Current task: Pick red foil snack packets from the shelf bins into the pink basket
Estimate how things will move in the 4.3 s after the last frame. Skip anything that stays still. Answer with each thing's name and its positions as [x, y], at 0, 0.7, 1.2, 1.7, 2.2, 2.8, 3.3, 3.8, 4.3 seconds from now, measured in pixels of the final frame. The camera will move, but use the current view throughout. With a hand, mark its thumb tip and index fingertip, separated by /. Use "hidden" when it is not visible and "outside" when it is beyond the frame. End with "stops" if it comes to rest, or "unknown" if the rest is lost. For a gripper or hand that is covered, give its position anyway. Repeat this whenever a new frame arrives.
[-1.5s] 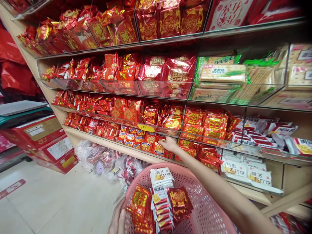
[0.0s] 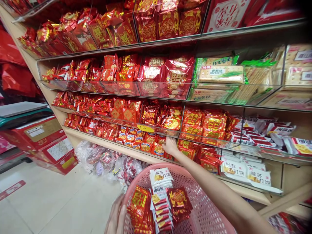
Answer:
right hand: [164, 143]/[166, 138] [174, 155]/[169, 151] [182, 166]/[176, 161] [182, 172]/[176, 168] [183, 173]/[177, 169] [184, 174]/[178, 170] [185, 174]/[180, 169] [170, 145]/[167, 138] [165, 145]/[163, 139]

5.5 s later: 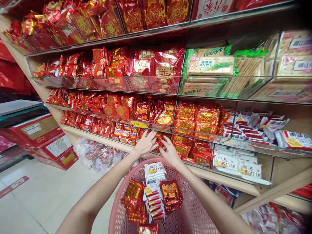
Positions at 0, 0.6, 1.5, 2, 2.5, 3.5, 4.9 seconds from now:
red foil snack packet: [157, 142] [157, 196] outside outside outside [139, 228] [139, 228]
left hand: [158, 145]/[156, 139] [150, 209]/[158, 204] [120, 217]/[129, 212] [119, 217]/[127, 211] [120, 216]/[126, 209] [124, 211]/[125, 196] [125, 210]/[125, 197]
right hand: [160, 147]/[159, 140] [162, 206]/[161, 182] outside/[146, 231] [153, 228]/[153, 229] outside/[143, 228] [148, 137]/[150, 132] [145, 136]/[147, 132]

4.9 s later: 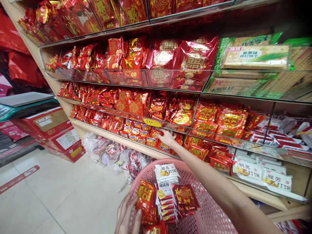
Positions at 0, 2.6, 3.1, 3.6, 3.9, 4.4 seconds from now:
right hand: [157, 134]/[158, 130] [158, 133]/[159, 129] [161, 134]/[159, 130] [165, 137]/[163, 131] [166, 134]/[168, 133] [167, 134]/[170, 133]

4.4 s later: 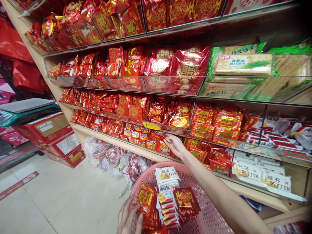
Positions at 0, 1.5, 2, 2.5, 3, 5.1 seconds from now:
red foil snack packet: [161, 136] [168, 140] [172, 141] [177, 154] outside outside
right hand: [166, 137]/[169, 136] [174, 147]/[174, 143] [182, 147]/[179, 142] [194, 172]/[186, 159] outside outside

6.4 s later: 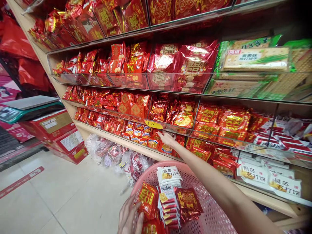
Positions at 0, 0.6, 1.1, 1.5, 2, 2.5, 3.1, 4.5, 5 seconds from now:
red foil snack packet: hidden hidden hidden hidden [159, 135] [167, 137] [175, 170] outside outside
left hand: [141, 213]/[141, 203] [140, 213]/[141, 203] [140, 212]/[141, 203] [140, 212]/[141, 203] [140, 213]/[141, 204] [141, 214]/[142, 204] [142, 215]/[143, 205] [138, 216]/[139, 199] [147, 233]/[142, 200]
right hand: [158, 132]/[160, 130] [159, 132]/[160, 131] [157, 133]/[158, 132] [156, 134]/[157, 132] [157, 137]/[159, 133] [165, 142]/[167, 133] [184, 180]/[179, 170] outside/[151, 233] outside

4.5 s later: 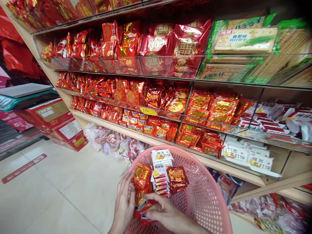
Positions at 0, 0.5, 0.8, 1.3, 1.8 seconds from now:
left hand: [132, 187]/[134, 175] [141, 199]/[136, 175] [134, 213]/[137, 179] [132, 213]/[138, 179] [130, 210]/[138, 179]
right hand: [146, 217]/[144, 199] [147, 225]/[143, 203] [147, 232]/[142, 209] [154, 216]/[152, 197] [151, 225]/[144, 193]

